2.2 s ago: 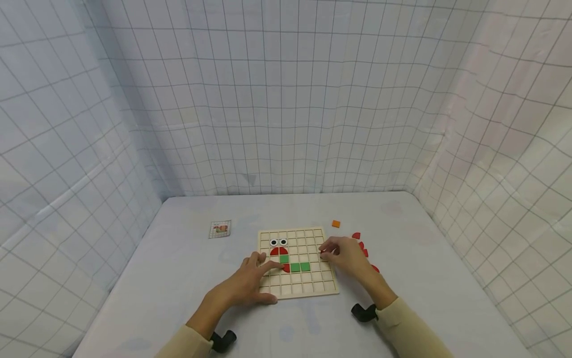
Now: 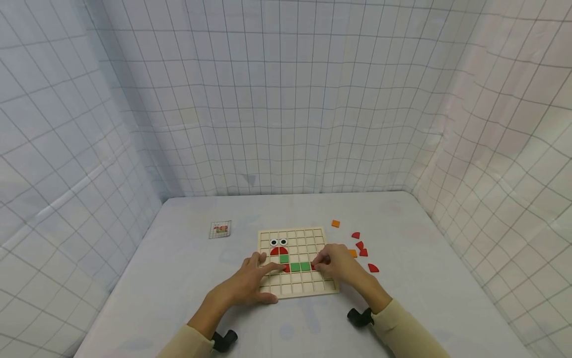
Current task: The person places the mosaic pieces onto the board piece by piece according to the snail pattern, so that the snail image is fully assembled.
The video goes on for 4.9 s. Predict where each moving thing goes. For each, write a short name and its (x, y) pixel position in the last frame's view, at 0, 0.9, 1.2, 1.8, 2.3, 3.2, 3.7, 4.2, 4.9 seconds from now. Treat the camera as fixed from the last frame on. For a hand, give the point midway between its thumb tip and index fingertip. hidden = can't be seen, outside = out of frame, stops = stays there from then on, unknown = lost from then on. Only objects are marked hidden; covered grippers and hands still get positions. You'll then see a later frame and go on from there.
red quarter-circle mosaic tile: (356, 236) (356, 236) (356, 236) (357, 234) (354, 237) (331, 240) (311, 244) (299, 245) (295, 246)
right hand: (306, 268) (328, 246) (344, 235) (345, 237) (342, 239) (320, 241) (301, 244) (289, 244) (285, 245)

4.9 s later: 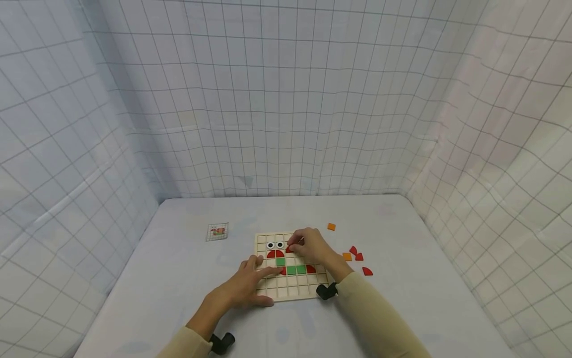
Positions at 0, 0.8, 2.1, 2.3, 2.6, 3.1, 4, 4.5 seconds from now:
right hand: (280, 247) (280, 251) (314, 246) (327, 244) (339, 244) (342, 248) stops

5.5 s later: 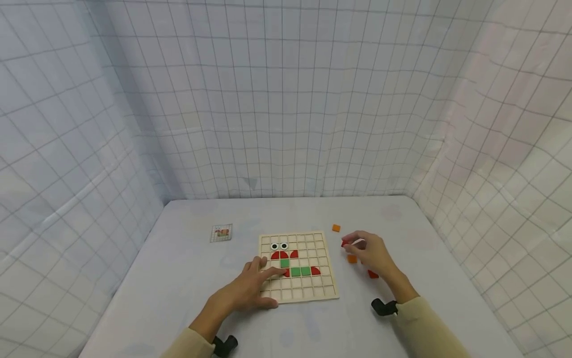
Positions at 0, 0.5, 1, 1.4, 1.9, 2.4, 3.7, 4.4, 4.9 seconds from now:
red quarter-circle mosaic tile: (345, 243) (332, 248) (314, 256) (303, 261) (296, 262) stops
right hand: (334, 245) (321, 250) (305, 257) (296, 261) (286, 264) (285, 265) (301, 246) (325, 233) (328, 228)

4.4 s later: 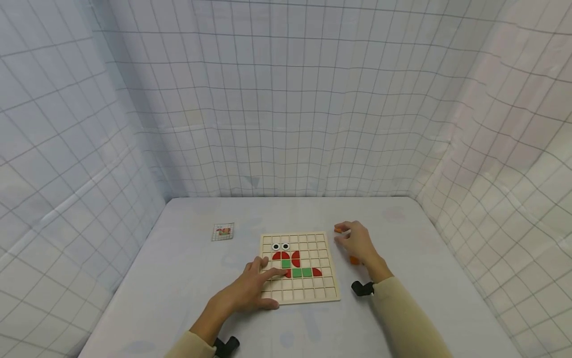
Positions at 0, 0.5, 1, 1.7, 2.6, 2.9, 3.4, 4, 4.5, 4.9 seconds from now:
orange square mosaic tile: (338, 229) (338, 229) (338, 232) (337, 235) (328, 241) (323, 247) (314, 253) (309, 255) stops
right hand: (327, 233) (330, 228) (330, 233) (328, 236) (320, 242) (313, 248) (305, 254) (299, 255) stops

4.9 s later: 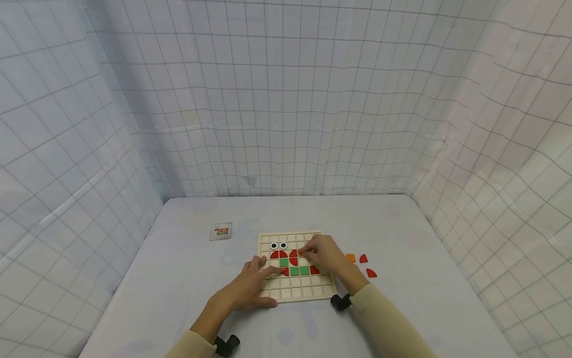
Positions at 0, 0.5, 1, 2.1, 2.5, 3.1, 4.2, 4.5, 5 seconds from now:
orange square mosaic tile: (351, 258) (351, 258) (351, 258) (351, 258) (351, 258) (350, 259) (334, 260) (326, 260) (314, 262)
right hand: (293, 253) (294, 253) (307, 250) (339, 258) (341, 260) (339, 260) (324, 260) (317, 261) (306, 262)

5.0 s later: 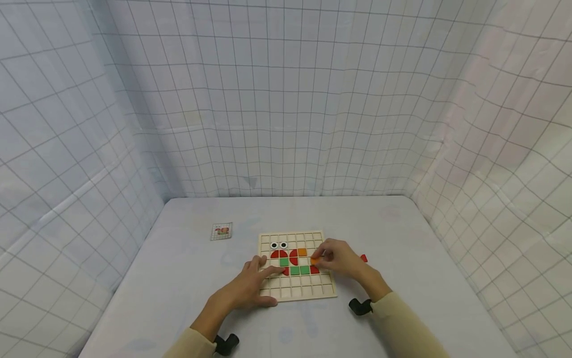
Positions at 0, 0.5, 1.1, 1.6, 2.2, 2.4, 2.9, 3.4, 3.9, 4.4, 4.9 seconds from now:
orange square mosaic tile: (315, 262) (309, 262) (306, 262) stops
right hand: (306, 262) (300, 263) (298, 262) (295, 263) (295, 261) (296, 261) (306, 258) (320, 254) (337, 251) (350, 253) (350, 258)

